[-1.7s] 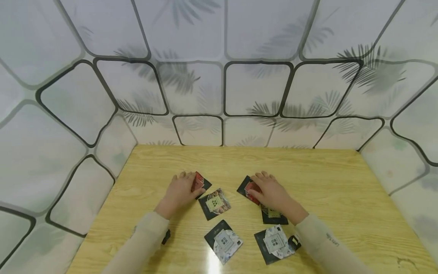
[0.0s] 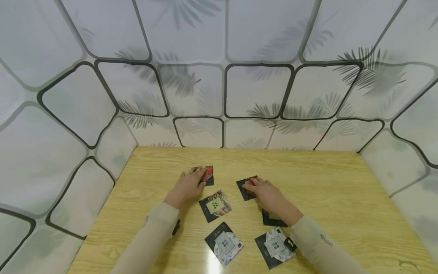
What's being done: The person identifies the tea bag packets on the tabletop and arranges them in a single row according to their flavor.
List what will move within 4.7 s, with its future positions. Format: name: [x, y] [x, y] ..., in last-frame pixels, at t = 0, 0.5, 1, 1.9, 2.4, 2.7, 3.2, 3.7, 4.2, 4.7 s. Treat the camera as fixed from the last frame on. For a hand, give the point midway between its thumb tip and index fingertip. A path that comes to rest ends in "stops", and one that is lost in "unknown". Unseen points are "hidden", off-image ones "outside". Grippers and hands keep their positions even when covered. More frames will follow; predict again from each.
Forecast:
red and black tea bag packet: [249, 188] [248, 184] [248, 183] [242, 180] [237, 178] [233, 175] [231, 174] stops
right hand: [250, 189] [242, 190] [241, 187] [239, 184] [233, 181] [229, 179] [226, 178] [225, 177] [226, 177] [221, 182]

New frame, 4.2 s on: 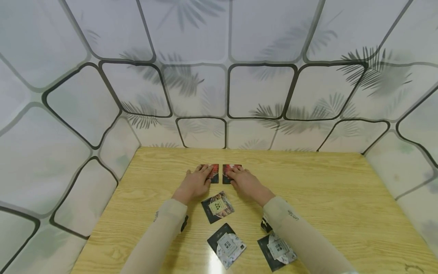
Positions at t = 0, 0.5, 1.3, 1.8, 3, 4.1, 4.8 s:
yellow-green and black tea bag packet: [218, 207] [218, 207] [217, 207] [217, 207] [229, 205] [238, 201] [249, 197]
right hand: [228, 178] [224, 182] [214, 203] [213, 210] [225, 207] [232, 205] [243, 202]

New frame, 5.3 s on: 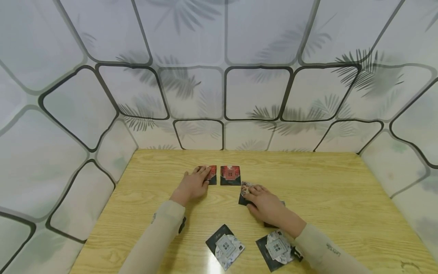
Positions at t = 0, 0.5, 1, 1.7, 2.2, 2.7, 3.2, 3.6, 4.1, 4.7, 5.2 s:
yellow-green and black tea bag packet: [250, 194] [251, 192] [253, 188] [253, 181] [253, 180] stops
right hand: [246, 200] [249, 195] [249, 190] [249, 183] [249, 181] [248, 179] [248, 179] [248, 179] [249, 178] [259, 184] [268, 201]

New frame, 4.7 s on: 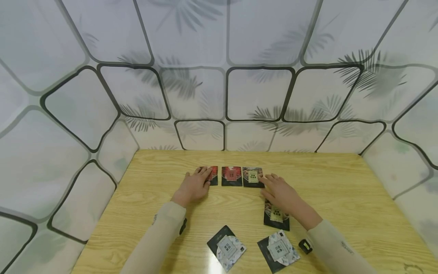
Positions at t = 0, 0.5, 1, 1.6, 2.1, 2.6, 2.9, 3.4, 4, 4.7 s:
yellow-green and black tea bag packet: [276, 215] [276, 215] [277, 213] [278, 212] [279, 208] [279, 202] [280, 199] [279, 192] [278, 187] [277, 182]
right hand: [260, 185] [270, 202] [271, 210] [271, 212] [273, 209] [274, 202] [275, 198] [274, 191] [273, 186] [272, 182]

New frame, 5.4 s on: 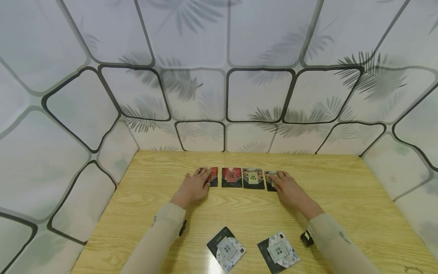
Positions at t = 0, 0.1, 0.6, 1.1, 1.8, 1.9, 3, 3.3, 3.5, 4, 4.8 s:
white and black tea bag packet: [279, 253] [279, 253] [279, 253] [279, 253] [279, 253] [279, 253] [279, 253] [278, 253] [278, 253] [279, 250] [288, 234]

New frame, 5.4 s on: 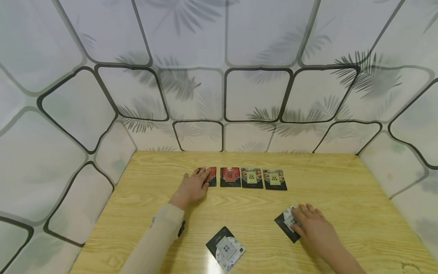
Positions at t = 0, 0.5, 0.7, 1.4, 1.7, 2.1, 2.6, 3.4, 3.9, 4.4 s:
white and black tea bag packet: [293, 224] [291, 223] [293, 221] [298, 212] [300, 208] [302, 203] [300, 196] [299, 189] [299, 186] [299, 184]
right hand: [290, 219] [285, 218] [287, 218] [294, 212] [295, 209] [298, 202] [301, 196] [300, 189] [300, 186] [300, 184]

